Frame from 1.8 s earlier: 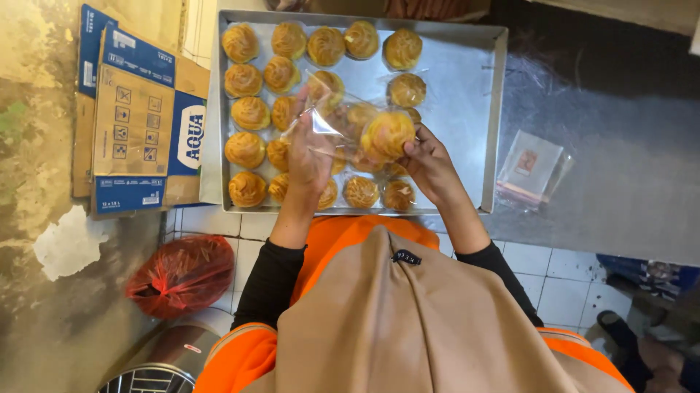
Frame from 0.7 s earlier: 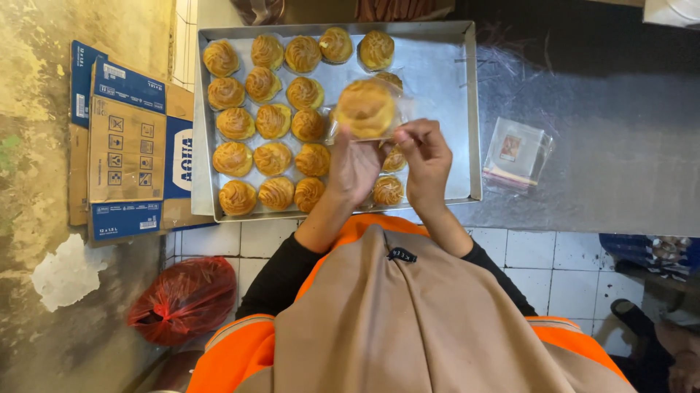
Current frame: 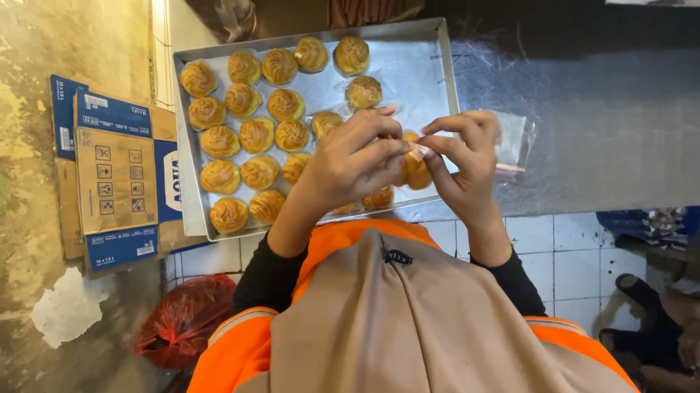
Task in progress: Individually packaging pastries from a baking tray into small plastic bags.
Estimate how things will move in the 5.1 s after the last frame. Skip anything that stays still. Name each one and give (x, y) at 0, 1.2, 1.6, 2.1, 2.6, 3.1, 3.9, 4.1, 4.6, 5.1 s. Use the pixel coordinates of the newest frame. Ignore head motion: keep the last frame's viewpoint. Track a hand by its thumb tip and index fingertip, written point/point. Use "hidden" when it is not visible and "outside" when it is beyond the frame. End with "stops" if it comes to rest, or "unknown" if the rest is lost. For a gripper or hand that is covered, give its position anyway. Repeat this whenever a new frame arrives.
golden swirled pastry: (413, 164) (407, 138) (416, 147) (377, 141) (338, 126) (301, 56) stops
small clear plastic bag: (413, 160) (409, 138) (418, 147) (380, 139) (338, 125) (301, 56) stops
thin adhesive backing strip: (416, 147) hidden hidden hidden hidden hidden (366, 96) (389, 89) (462, 46) (522, 12)
left hand: (412, 156)/(411, 150) (238, 84)/(242, 83) (403, 156)/(390, 128) (355, 118)/(337, 101) (314, 123)/(290, 117) (279, 119)/(285, 105) (365, 69)/(370, 59) (391, 79)/(387, 66) (351, 84)/(349, 71) (345, 91)/(348, 81)
right hand: (421, 145)/(415, 144) (452, 129)/(446, 127) (452, 126)/(451, 124) (420, 128)/(406, 119) (356, 109)/(353, 111) (339, 71)/(343, 66) (367, 104)/(367, 82) (394, 94)/(394, 82) (510, 32)/(513, 35) (529, 12)/(526, 1)

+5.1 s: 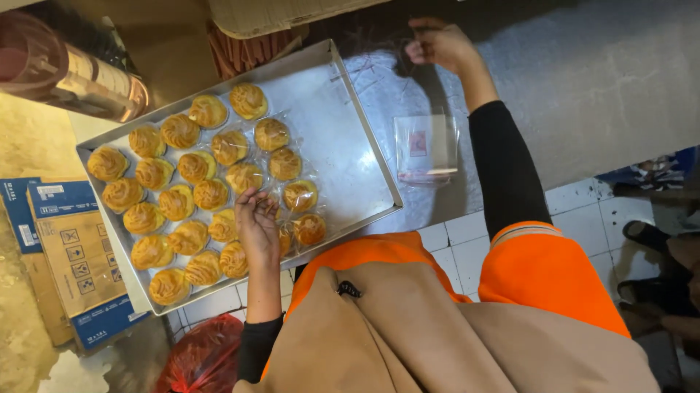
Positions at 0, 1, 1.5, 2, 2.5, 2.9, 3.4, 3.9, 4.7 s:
golden swirled pastry: (248, 100) (248, 100) (248, 100) (248, 100) (248, 100) (248, 100) (248, 100) (248, 100) (220, 119)
small clear plastic bag: (422, 147) (422, 147) (422, 147) (416, 147) (396, 155) (316, 182) (290, 207) (222, 235) (177, 230)
left hand: (250, 201)/(251, 190) (254, 200)/(254, 191) (252, 202)/(253, 192) (280, 189)/(262, 174) (384, 176)/(363, 154) (325, 181)/(316, 172) (296, 208)/(304, 200) (253, 247)/(204, 224) (154, 242)/(153, 221)
right hand: (421, 41)/(415, 28) (425, 71)/(424, 58) (453, 42)/(462, 28) (421, 161)/(419, 157) (403, 144)/(408, 146) (335, 206)/(332, 197) (325, 217)/(318, 201) (291, 235)/(260, 196) (217, 133)/(231, 114)

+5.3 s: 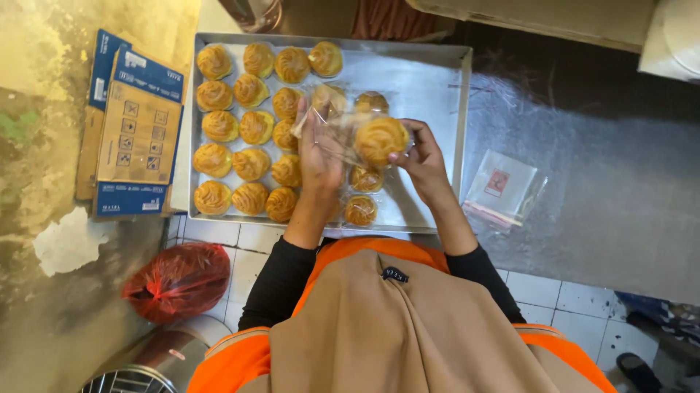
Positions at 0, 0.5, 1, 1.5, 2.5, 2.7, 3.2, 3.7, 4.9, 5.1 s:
golden swirled pastry: (381, 141) (389, 143) (375, 141) (355, 135) (454, 196) (458, 214) (453, 188) (466, 189) (380, 73) (361, 69)
small clear plastic bag: (332, 128) (346, 136) (356, 127) (357, 137) (458, 199) (463, 214) (462, 190) (468, 190) (380, 73) (361, 68)
left hand: (309, 112)/(303, 98) (324, 124)/(306, 106) (372, 147)/(330, 118) (359, 145)/(377, 131) (465, 216)/(461, 210) (471, 213)/(473, 212) (368, 135)/(372, 135) (444, 181)/(443, 161) (309, 141)/(313, 137) (300, 138)/(315, 127)
right hand: (389, 154)/(403, 122) (397, 161)/(415, 131) (403, 166)/(405, 142) (409, 190)/(394, 155) (469, 195)/(465, 195) (473, 199)/(471, 198) (501, 189)/(496, 187) (504, 182)/(499, 177) (403, 57)/(398, 57) (381, 54)/(383, 54)

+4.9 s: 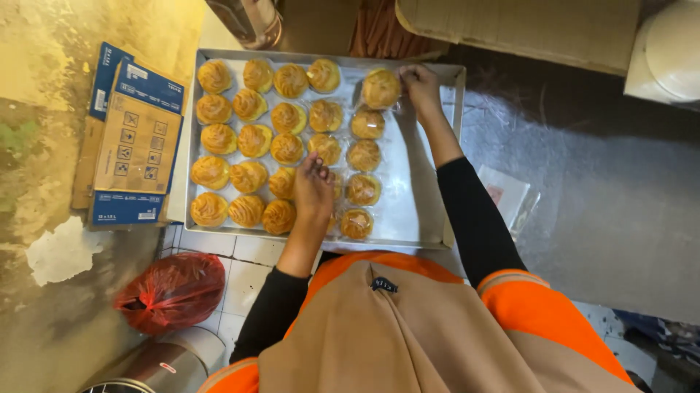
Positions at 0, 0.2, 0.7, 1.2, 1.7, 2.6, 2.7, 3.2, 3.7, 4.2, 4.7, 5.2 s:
golden swirled pastry: (381, 90) (362, 85) stops
small clear plastic bag: (381, 90) (362, 85) (368, 85) stops
small clear plastic bag: (503, 199) (503, 199) (503, 199) (503, 199) (503, 199) (503, 199) (503, 199) (516, 201) (528, 217) (468, 207) (400, 213) (319, 199)
thin adhesive backing strip: hidden hidden (399, 168) (424, 161) (438, 182) (544, 100) (543, 104) hidden hidden hidden hidden hidden
left hand: (311, 157)/(315, 153) (302, 155)/(316, 144) (401, 139)/(407, 122) (403, 139)/(413, 131) (380, 158)/(391, 147) (364, 167)/(372, 156) (364, 165)/(371, 157) (374, 169)/(380, 164) (475, 227)/(460, 187) (434, 189)/(432, 174) (399, 199)/(405, 189) (366, 210)/(335, 177)
right hand: (403, 74)/(399, 74) (381, 71)/(383, 70) (404, 171)/(400, 161) (435, 168)/(432, 158) (453, 194)/(456, 193) (543, 115)/(547, 104) (560, 121)/(562, 109) (490, 214)/(490, 212) (506, 194)/(513, 201) (445, 218)/(449, 213) (401, 222)/(401, 209) (364, 214)/(359, 168)

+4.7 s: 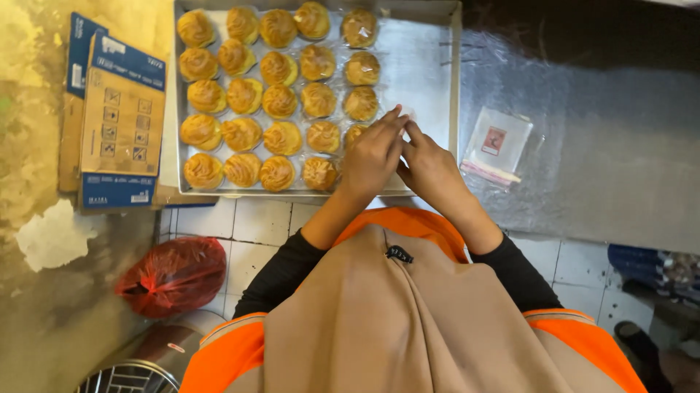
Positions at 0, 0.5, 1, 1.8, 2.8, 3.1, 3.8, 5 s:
golden pastry with cream spot: (312, 21) (312, 21) (312, 21) (314, 24) (368, 94) (368, 100) (356, 84) (409, 129)
small clear plastic bag: (402, 118) (319, 97) (224, 105) (218, 88) (308, 62) (330, 54) (348, 63) (410, 120)
left hand: (400, 131)/(407, 119) (366, 140)/(332, 106) (215, 116)/(215, 113) (209, 105)/(212, 86) (288, 66)/(274, 42) (310, 77)/(294, 42) (371, 106)/(339, 72) (429, 119)/(431, 86)
right hand: (402, 161)/(402, 147) (364, 150)/(357, 98) (310, 76)/(298, 57) (318, 16)/(323, 16) (385, 95)/(384, 69) (384, 101)/(387, 78) (375, 112)/(382, 105) (419, 115)/(419, 122)

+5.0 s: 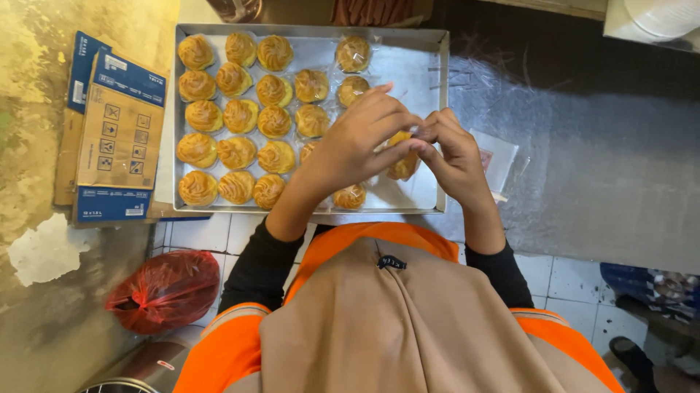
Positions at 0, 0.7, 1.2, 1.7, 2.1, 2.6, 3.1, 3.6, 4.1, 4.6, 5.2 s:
golden pastry with cream spot: (401, 155) (427, 174) (433, 137) (427, 152) (384, 145) (316, 102) (307, 52) (322, 49) stops
small clear plastic bag: (401, 151) (427, 170) (433, 133) (427, 150) (384, 145) (316, 102) (307, 52) (322, 49) stops
thin adhesive backing strip: hidden (434, 160) (413, 165) (397, 168) hidden hidden hidden (360, 113) hidden hidden hidden
left hand: (420, 146)/(420, 116) (427, 158)/(433, 157) (299, 85)/(306, 82) (401, 126)/(401, 126) (363, 124)/(345, 120) (270, 136)/(268, 140) (253, 135)/(252, 127) (358, 114)/(361, 108) (356, 122)/(364, 113) (359, 119)/(367, 111) (357, 121)/(362, 116)
right hand: (411, 142)/(411, 148) (431, 154)/(434, 152) (461, 134)/(464, 134) (462, 132)/(469, 131) (411, 152)/(408, 137) (328, 80)/(324, 77) (319, 37)/(318, 28) (370, 115)/(366, 112) (501, 71)/(511, 54) (519, 77)/(512, 85) (476, 173)/(479, 169)

